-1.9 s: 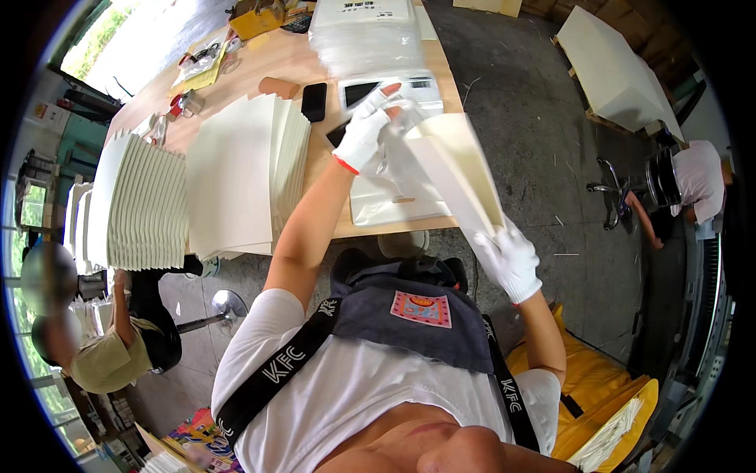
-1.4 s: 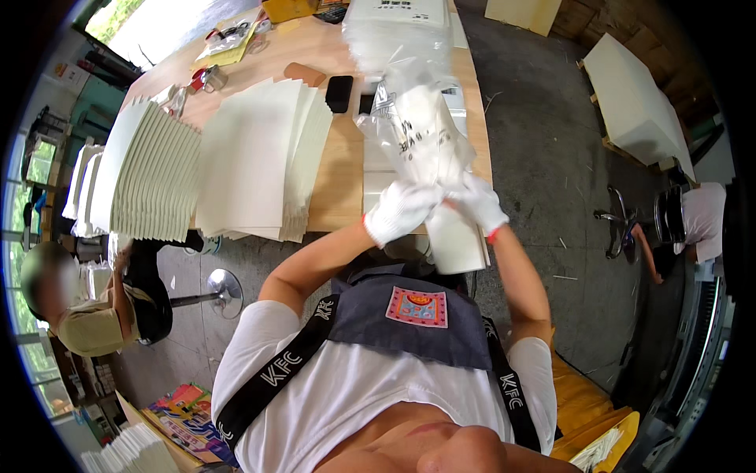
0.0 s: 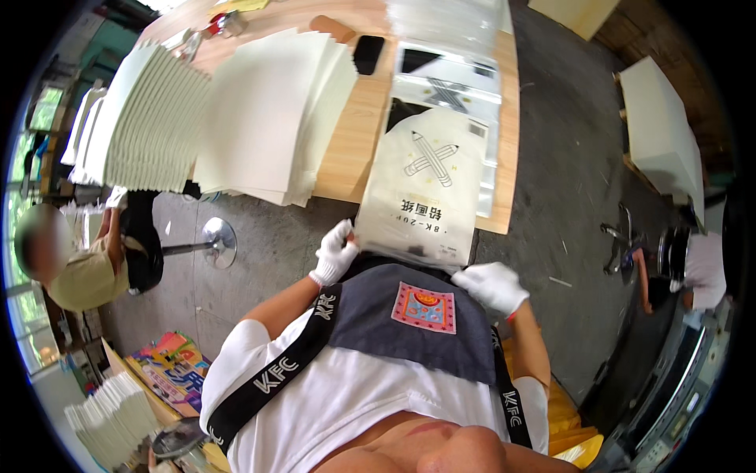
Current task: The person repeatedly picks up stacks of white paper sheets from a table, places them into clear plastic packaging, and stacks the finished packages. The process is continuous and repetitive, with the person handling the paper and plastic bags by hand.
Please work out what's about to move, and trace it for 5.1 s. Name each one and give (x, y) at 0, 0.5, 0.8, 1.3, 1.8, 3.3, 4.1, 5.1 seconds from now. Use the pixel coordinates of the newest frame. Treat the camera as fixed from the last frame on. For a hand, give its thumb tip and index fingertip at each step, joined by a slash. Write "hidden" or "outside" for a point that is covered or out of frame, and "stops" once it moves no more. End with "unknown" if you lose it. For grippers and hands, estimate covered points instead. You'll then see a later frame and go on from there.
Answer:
stack of white paper sheets: (425, 183) (433, 143) (474, 63) outside outside outside stops
clear printed plastic bag: (425, 183) (430, 151) (471, 74) outside outside outside stops
stack of white paper sheets: (257, 112) (257, 112) (257, 112) (257, 112) (257, 112) (257, 112) (257, 112) (296, 149)
clear printed plastic bag: (449, 89) (449, 89) (449, 89) (449, 89) (449, 89) (446, 119) (445, 123) (406, 130)
left hand: (354, 239)/(350, 241) (358, 234)/(355, 227) (466, 209)/(463, 205) outside outside (440, 154)/(440, 154) (411, 137)/(413, 114) (231, 219)/(260, 200)
right hand: (461, 274)/(465, 274) (475, 190)/(468, 180) (501, 156)/(515, 143) outside outside (457, 163)/(455, 165) (460, 167)/(461, 157) (344, 196)/(351, 217)

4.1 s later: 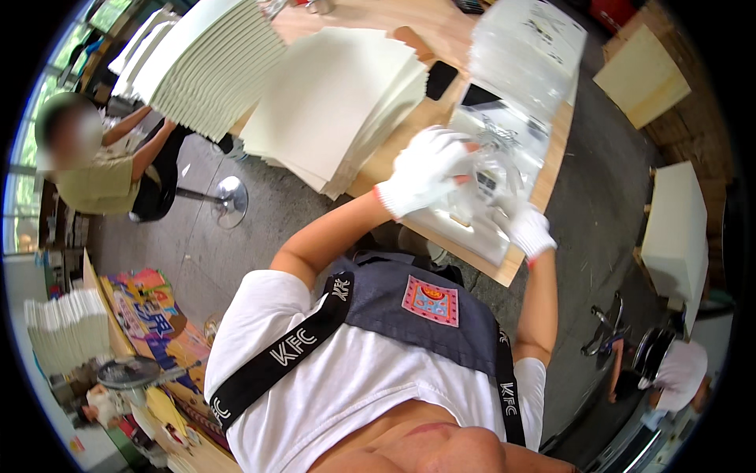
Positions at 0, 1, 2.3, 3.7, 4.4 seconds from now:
stack of white paper sheets: (325, 104) (344, 144) (495, 247) (453, 213) (458, 191)
clear printed plastic bag: (494, 171) (460, 166) (497, 166) (452, 215) (454, 199)
left hand: (460, 173)/(470, 154) (261, 188)/(294, 180) (494, 194)/(514, 189) (373, 261)/(368, 257) (388, 226)/(387, 228)
right hand: (490, 213)/(493, 204) (382, 206)/(380, 226) (493, 273)/(499, 273) (455, 308)/(458, 309) (471, 272)/(463, 272)

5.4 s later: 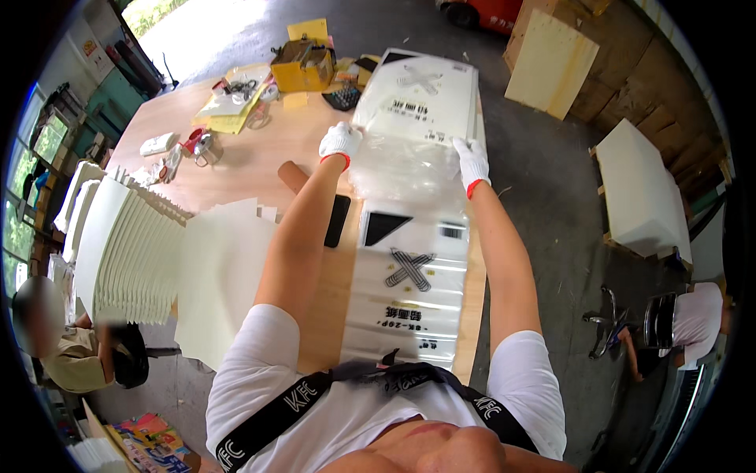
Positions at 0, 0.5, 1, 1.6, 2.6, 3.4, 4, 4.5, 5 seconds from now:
stack of white paper sheets: (419, 97) (423, 112) stops
white glove with red cuff: hidden (391, 297) (366, 310) (367, 345) (288, 144) (265, 177) stops
white glove with red cuff: hidden (424, 293) (409, 306) (407, 320) (330, 162) (407, 236) (297, 110) (295, 186) (295, 186)
left hand: (358, 123)/(343, 125) (387, 267)/(400, 259) (377, 311)/(386, 294) (353, 354)/(369, 331) (337, 348)/(340, 320) (370, 166)/(364, 173) (264, 86)/(258, 82) (385, 223)/(372, 192) (357, 356)/(347, 340)
right hand: (457, 136)/(463, 136) (413, 263)/(401, 262) (388, 280)/(375, 286) (398, 287)/(387, 301) (274, 148)/(276, 129) (394, 217)/(373, 192) (403, 341)/(388, 335) (436, 333)/(440, 320) (398, 382)/(395, 357)

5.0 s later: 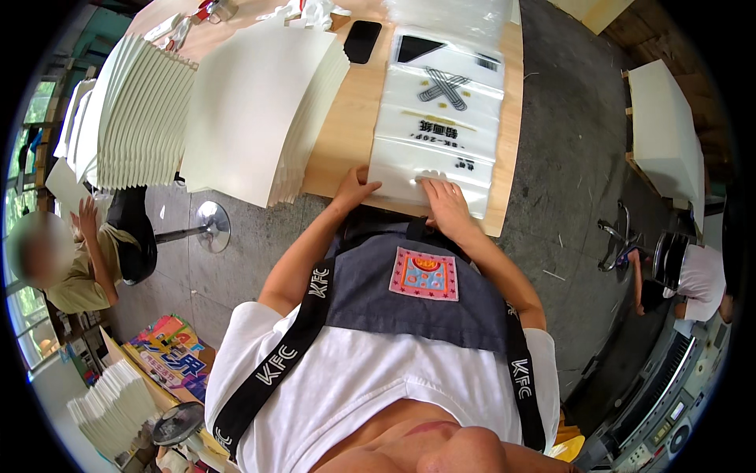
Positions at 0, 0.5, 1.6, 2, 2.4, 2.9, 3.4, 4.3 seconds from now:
stack of empty printed plastic bags: (437, 118) (431, 150) (182, 264) (91, 275) (61, 188) (69, 122) (89, 78) (114, 113)
left hand: (382, 184)/(370, 170) (346, 219)/(353, 218) (175, 276)/(186, 274) (75, 259)/(79, 251) (24, 210)/(25, 202) (37, 130)/(39, 125) (58, 99)/(59, 95) (102, 143)/(100, 149)
right hand: (427, 216)/(425, 184) (414, 226)/(412, 215) (188, 289)/(178, 280) (190, 232)/(185, 234) (198, 199)/(196, 200) (228, 181)/(229, 180) (238, 206)/(239, 203) (242, 221)/(245, 221)

